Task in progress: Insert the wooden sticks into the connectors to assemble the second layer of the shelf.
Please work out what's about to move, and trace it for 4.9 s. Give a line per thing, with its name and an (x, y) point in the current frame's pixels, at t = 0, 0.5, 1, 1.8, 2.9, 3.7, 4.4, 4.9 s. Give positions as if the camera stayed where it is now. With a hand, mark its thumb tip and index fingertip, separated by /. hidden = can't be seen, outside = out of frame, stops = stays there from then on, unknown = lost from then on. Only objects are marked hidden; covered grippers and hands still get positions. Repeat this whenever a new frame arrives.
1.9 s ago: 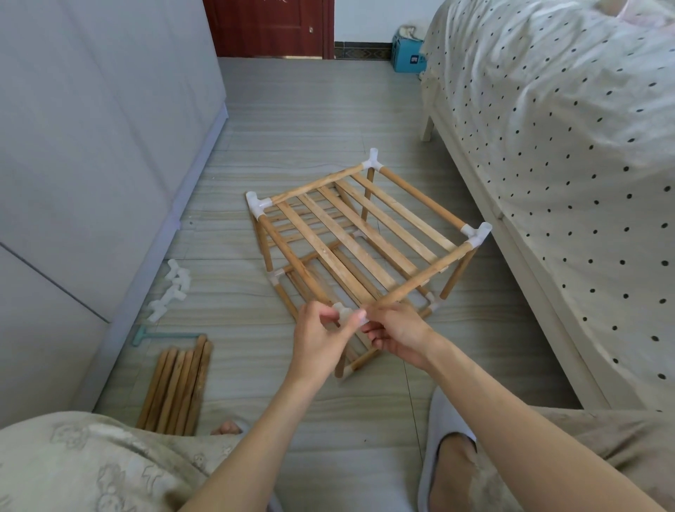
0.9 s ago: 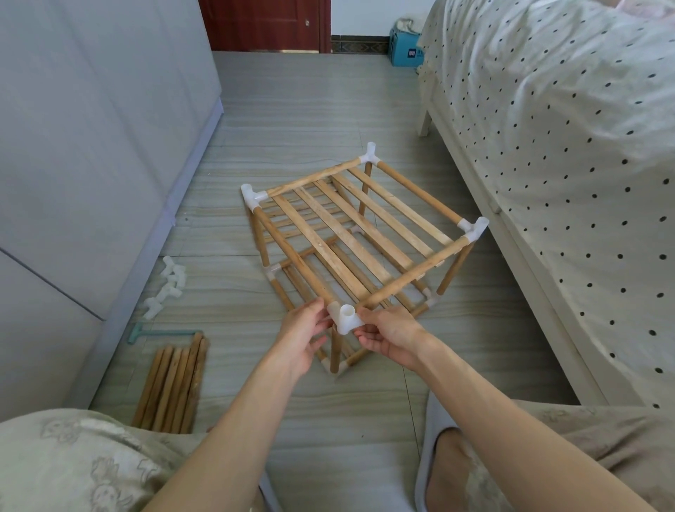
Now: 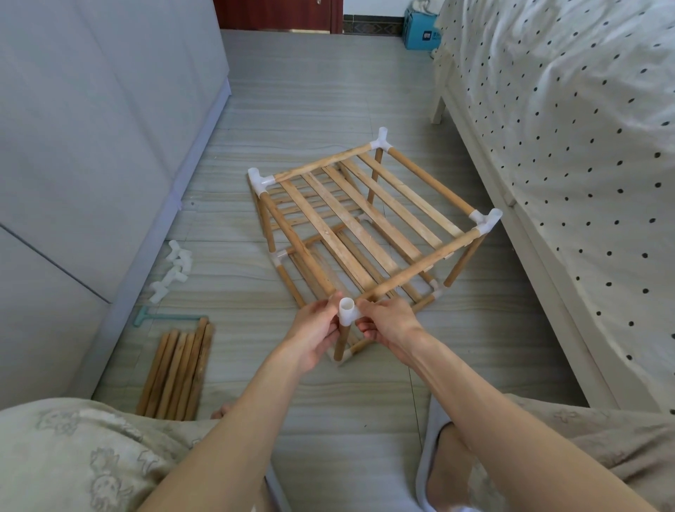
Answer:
left hand: (341, 294)/(349, 300) (341, 294)/(351, 308) (341, 293)/(373, 302) (342, 292)/(377, 309) (306, 239)/(319, 258) (356, 302)/(319, 269) (341, 295)/(332, 295) (387, 322)/(373, 287)
right hand: (356, 301)/(352, 310) (363, 301)/(362, 316) (346, 313)/(353, 304) (346, 318)/(356, 312) (332, 307)/(342, 299) (356, 271)/(357, 285) (355, 273)/(351, 282) (401, 271)/(402, 278)

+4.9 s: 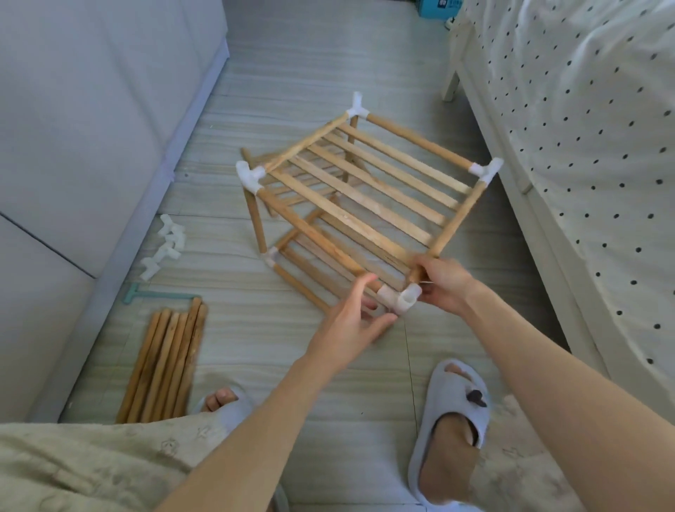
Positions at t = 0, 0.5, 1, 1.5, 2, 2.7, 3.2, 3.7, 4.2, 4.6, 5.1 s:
wooden slatted shelf with white connectors: (371, 196) (379, 193) (380, 177) (376, 181) (374, 184) (357, 180) (351, 196) (368, 187) (372, 193) (373, 191) (364, 192)
left hand: (394, 313)/(380, 275) (245, 219)/(232, 200) (285, 195)/(298, 211) (312, 218)/(317, 224) (304, 221)/(307, 224) (282, 198)/(281, 188) (401, 270)/(398, 290) (307, 238)/(319, 251) (274, 235)/(295, 243) (278, 235)/(297, 236) (313, 216)/(334, 236)
right hand: (410, 258)/(411, 266) (454, 264)/(449, 260) (517, 225)/(498, 238) (487, 231)/(502, 231) (481, 247)/(496, 242) (463, 221)/(455, 239) (437, 263)/(417, 235) (356, 273)/(363, 249) (323, 275)/(348, 262) (321, 275)/(347, 261) (386, 234)/(388, 252)

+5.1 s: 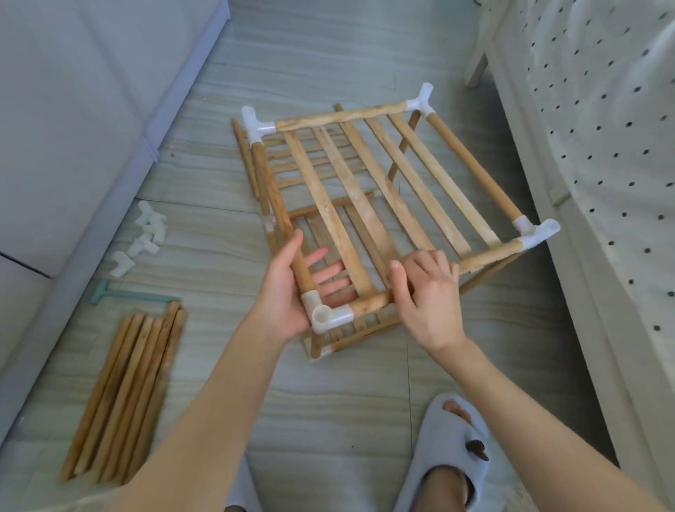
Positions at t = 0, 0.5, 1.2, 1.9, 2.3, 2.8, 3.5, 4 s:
wooden slatted shelf with white connectors: (376, 203) (379, 209) (377, 206) (377, 206) (380, 206) (379, 210) (408, 213) (416, 223)
left hand: (309, 230)/(334, 251) (342, 259)/(363, 262) (352, 258)/(380, 269) (347, 274)/(368, 269) (351, 271)/(370, 268) (359, 274)/(369, 268) (322, 237)/(323, 244) (356, 297)/(356, 269)
right hand: (399, 260)/(398, 278) (436, 259)/(416, 279) (478, 243)/(459, 255) (478, 249)/(461, 256) (481, 250)/(464, 255) (484, 250)/(467, 257) (474, 275)/(460, 272) (466, 275)/(466, 297)

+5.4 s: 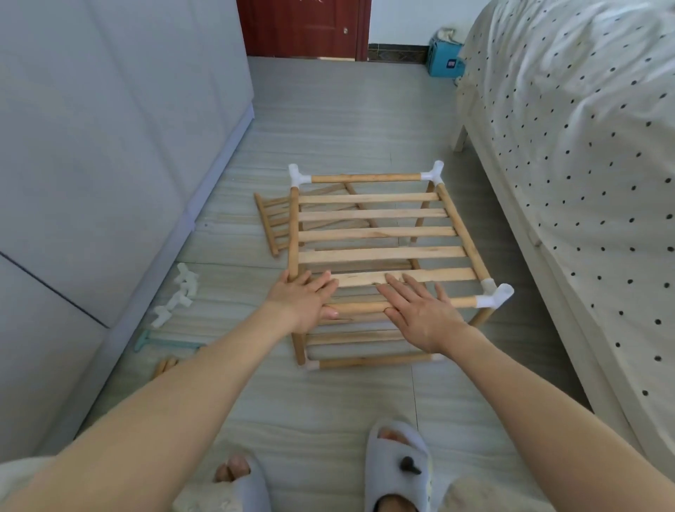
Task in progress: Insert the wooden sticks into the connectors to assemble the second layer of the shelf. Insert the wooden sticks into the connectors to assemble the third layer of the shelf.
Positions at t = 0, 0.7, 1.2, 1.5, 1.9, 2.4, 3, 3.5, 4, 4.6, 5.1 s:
wooden slatted shelf with white connectors: (378, 241) (384, 231) (385, 233) (386, 234) (381, 229) (384, 229) (385, 226) (371, 245) stops
bunch of wooden sticks: (163, 367) (163, 367) (163, 367) (163, 367) (163, 367) (163, 367) (163, 367) (163, 367) (125, 408) (134, 392) (129, 258)
left hand: (335, 308)/(336, 276) (289, 231)/(307, 241) (295, 221)/(320, 247) (292, 221)/(318, 247) (340, 239)/(334, 238) (353, 255)/(327, 260) (340, 274)/(338, 257) (204, 368)/(210, 342) (167, 424)/(137, 400) (176, 409)/(150, 388) (219, 281)/(200, 249)
right hand: (385, 306)/(377, 280) (474, 231)/(476, 240) (470, 239)/(451, 265) (469, 239)/(453, 264) (436, 244)/(442, 254) (420, 251)/(436, 264) (383, 287)/(387, 259) (252, 346)/(258, 327) (243, 406)/(236, 379) (235, 383)/(243, 378) (201, 244)/(214, 255)

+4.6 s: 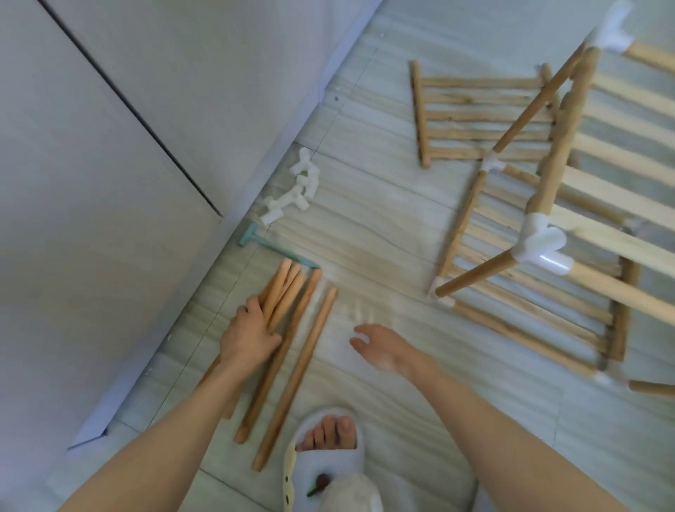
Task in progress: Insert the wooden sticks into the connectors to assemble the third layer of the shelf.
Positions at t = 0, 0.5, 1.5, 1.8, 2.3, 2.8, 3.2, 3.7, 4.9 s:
bunch of wooden sticks: (256, 327) (384, 225) (533, 289) (510, 333) (542, 276) (503, 262) (490, 264) (511, 249) (594, 245)
round wooden stick: hidden (435, 251) outside outside hidden hidden hidden hidden hidden
left hand: (280, 332)/(255, 297) (434, 242)/(420, 175) (596, 318)/(600, 288) (570, 370)/(580, 343) outside outside (652, 281)/(651, 206) (674, 263)/(650, 208) unknown
right hand: (351, 334)/(355, 323) (458, 177)/(452, 199) outside outside unknown

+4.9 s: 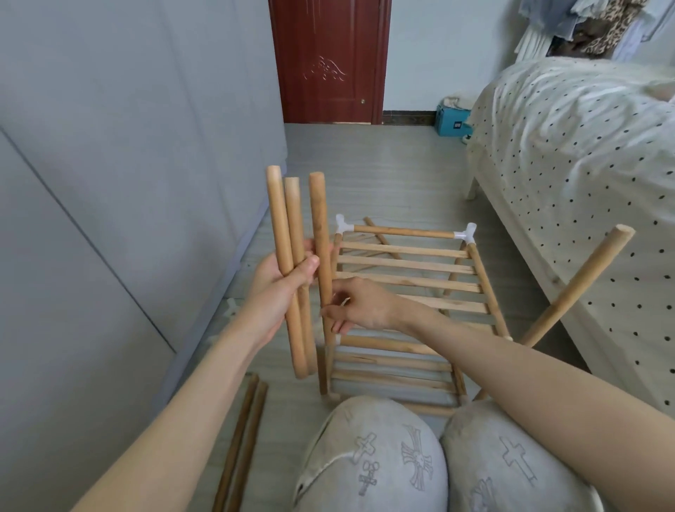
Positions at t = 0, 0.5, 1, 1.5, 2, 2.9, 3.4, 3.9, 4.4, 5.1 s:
wooden slatted shelf with white connectors: (409, 289) (409, 289) (409, 289) (409, 289) (420, 282) (432, 271) (424, 285) stops
bunch of wooden sticks: (291, 274) (237, 306) (238, 315) (241, 328) (310, 328) (285, 297) (289, 273) (282, 273) (330, 272) (345, 276)
round wooden stick: (324, 264) (315, 254) (316, 269) (338, 281) (527, 298) (600, 266) stops
left hand: (316, 258)/(324, 242) (257, 283)/(256, 270) (258, 294)/(255, 284) (264, 309)/(262, 297) (337, 322)/(334, 309) (309, 283)/(306, 275) (307, 256)/(309, 250) (299, 260)/(305, 254) (350, 273)/(358, 262) (366, 283)/(370, 271)
right hand: (323, 311)/(326, 311) (313, 302)/(314, 299) (304, 313)/(323, 315) (325, 325)/(332, 326) (488, 343)/(483, 341) (397, 317)/(390, 297) (405, 345)/(394, 328) (406, 343)/(394, 329) (406, 344)/(394, 329) (409, 349)/(398, 332)

